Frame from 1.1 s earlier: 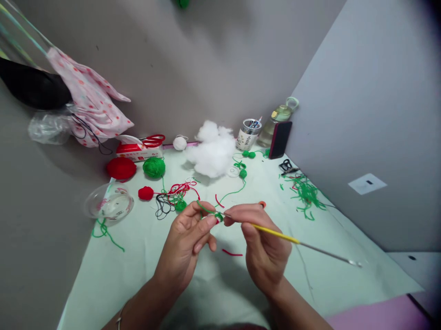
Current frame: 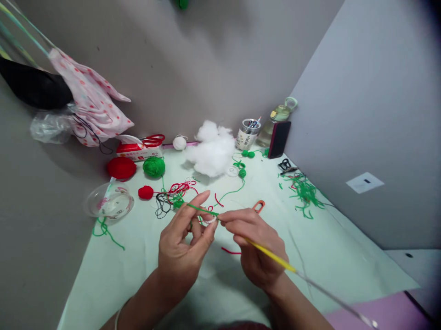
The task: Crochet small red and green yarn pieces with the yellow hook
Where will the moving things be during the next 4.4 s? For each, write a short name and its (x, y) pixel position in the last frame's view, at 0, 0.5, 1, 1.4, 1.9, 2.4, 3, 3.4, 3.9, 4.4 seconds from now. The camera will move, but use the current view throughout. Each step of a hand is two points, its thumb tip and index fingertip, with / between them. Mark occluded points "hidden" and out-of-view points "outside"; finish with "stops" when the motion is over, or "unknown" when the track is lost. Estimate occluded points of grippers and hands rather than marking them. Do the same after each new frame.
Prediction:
yellow-handled crochet hook: (277, 259) (268, 229) (263, 220) (267, 203) (268, 243) (249, 258) (267, 202) (265, 258) (270, 222) (265, 216)
left hand: (218, 222)/(206, 194) (225, 217)/(217, 192) (222, 214)/(219, 195) (220, 214)/(218, 198) (221, 213)/(221, 196) (223, 215)/(219, 196) (221, 215)/(218, 196) (224, 219)/(214, 194) (223, 216)/(218, 195) (223, 214)/(220, 194)
right hand: (236, 237)/(220, 228) (234, 218)/(221, 217) (235, 213)/(224, 215) (249, 204)/(235, 209) (236, 223)/(221, 219) (226, 224)/(215, 217) (248, 203)/(235, 208) (226, 230)/(214, 222) (231, 217)/(219, 216) (236, 210)/(225, 211)

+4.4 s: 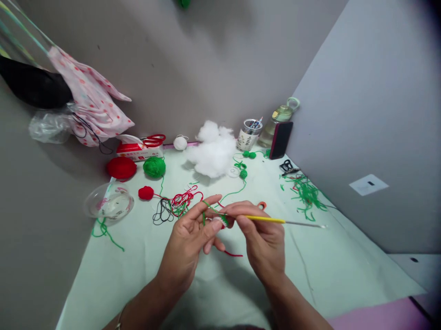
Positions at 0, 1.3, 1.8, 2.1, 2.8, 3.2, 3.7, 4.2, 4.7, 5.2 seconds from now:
yellow-handled crochet hook: (269, 220) (280, 223) (250, 265) (273, 218) (280, 242) (283, 246) (252, 261) (267, 204) (242, 270) (256, 251)
small red and green crochet piece: (225, 221) (215, 216) (214, 218) (217, 219) (216, 219) (220, 222) (217, 220) (222, 221) (215, 219) (216, 221)
left hand: (226, 217)/(223, 196) (217, 212)/(214, 193) (222, 215)/(218, 196) (220, 214)/(215, 195) (218, 218)/(214, 199) (224, 216)/(223, 198) (222, 215)/(223, 201) (224, 216)/(223, 199) (223, 218)/(217, 195) (224, 219)/(220, 197)
right hand: (239, 213)/(228, 213) (247, 213)/(236, 214) (224, 229)/(214, 222) (242, 216)/(232, 216) (239, 228)/(226, 221) (242, 228)/(229, 221) (229, 227)/(216, 220) (246, 206)/(234, 209) (225, 231)/(212, 226) (226, 223)/(214, 219)

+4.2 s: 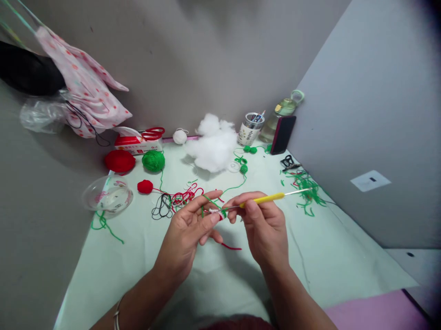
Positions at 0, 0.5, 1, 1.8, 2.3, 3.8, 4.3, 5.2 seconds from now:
yellow-handled crochet hook: (268, 198) (241, 263) (257, 245) (277, 206) (270, 211) (262, 239) (266, 201) (267, 217)
right hand: (246, 199)/(234, 203) (224, 225)/(212, 220) (226, 217)/(214, 213) (245, 206)/(233, 207) (242, 207)/(229, 210) (230, 217)/(220, 211) (242, 202)/(230, 205) (235, 210)/(224, 210)

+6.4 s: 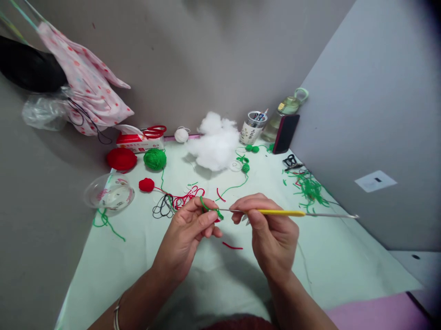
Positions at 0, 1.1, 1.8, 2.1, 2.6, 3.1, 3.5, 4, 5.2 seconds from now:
yellow-handled crochet hook: (285, 213) (281, 221) (278, 216) (275, 228) (264, 220) (268, 197) (257, 259) (243, 259) (254, 249)
left hand: (224, 211)/(216, 209) (224, 207)/(215, 208) (223, 209)/(215, 206) (223, 211)/(216, 209) (228, 216)/(209, 183) (222, 211)/(214, 188) (226, 214)/(220, 192) stops
right hand: (250, 209)/(237, 210) (241, 212)/(231, 214) (241, 209)/(229, 212) (234, 214)/(224, 216) (227, 213)/(220, 211) (251, 198)/(238, 208) (229, 221)/(217, 217) (224, 221)/(210, 216) (228, 219)/(214, 216)

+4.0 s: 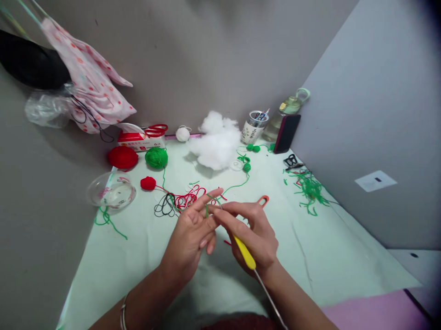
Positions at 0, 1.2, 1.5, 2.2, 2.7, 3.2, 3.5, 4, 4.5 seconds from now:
yellow-handled crochet hook: (247, 256) (258, 246) (269, 213) (268, 197) (278, 228) (270, 212) (259, 232) (263, 195) (278, 226)
small red and green crochet piece: (215, 214) (219, 213) (223, 214) (225, 213) (219, 212) (225, 215) (222, 216) (226, 213) (218, 210)
right hand: (227, 219)/(214, 213) (231, 216)/(218, 213) (234, 207)/(224, 209) (245, 198)/(234, 202) (236, 215)/(222, 213) (238, 206)/(228, 209) (232, 212)/(222, 207) (248, 194)/(237, 200) (239, 217)/(226, 214)

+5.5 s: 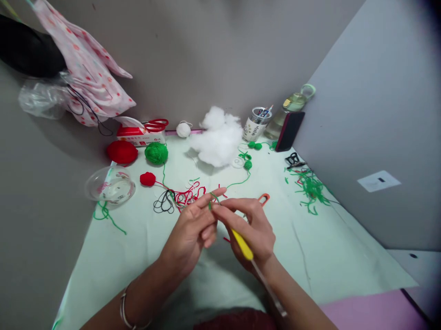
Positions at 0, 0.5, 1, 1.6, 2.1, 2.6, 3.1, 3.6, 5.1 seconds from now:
yellow-handled crochet hook: (245, 248) (270, 204) (271, 213) (269, 235) (267, 245) (282, 217) (280, 223) (283, 219) (286, 214)
left hand: (226, 206)/(226, 189) (227, 207)/(222, 187) (222, 202)/(220, 192) (220, 204)/(218, 195) (220, 202)/(211, 182) (219, 201)/(214, 188) (219, 200)/(216, 192) (221, 200)/(218, 193) (223, 202)/(217, 202)
right hand: (227, 212)/(214, 211) (240, 201)/(230, 203) (237, 205)/(230, 203) (230, 212)/(221, 208) (229, 216)/(223, 209) (249, 207)/(237, 206) (241, 212)/(230, 210) (243, 209)/(230, 208) (252, 205)/(240, 207)

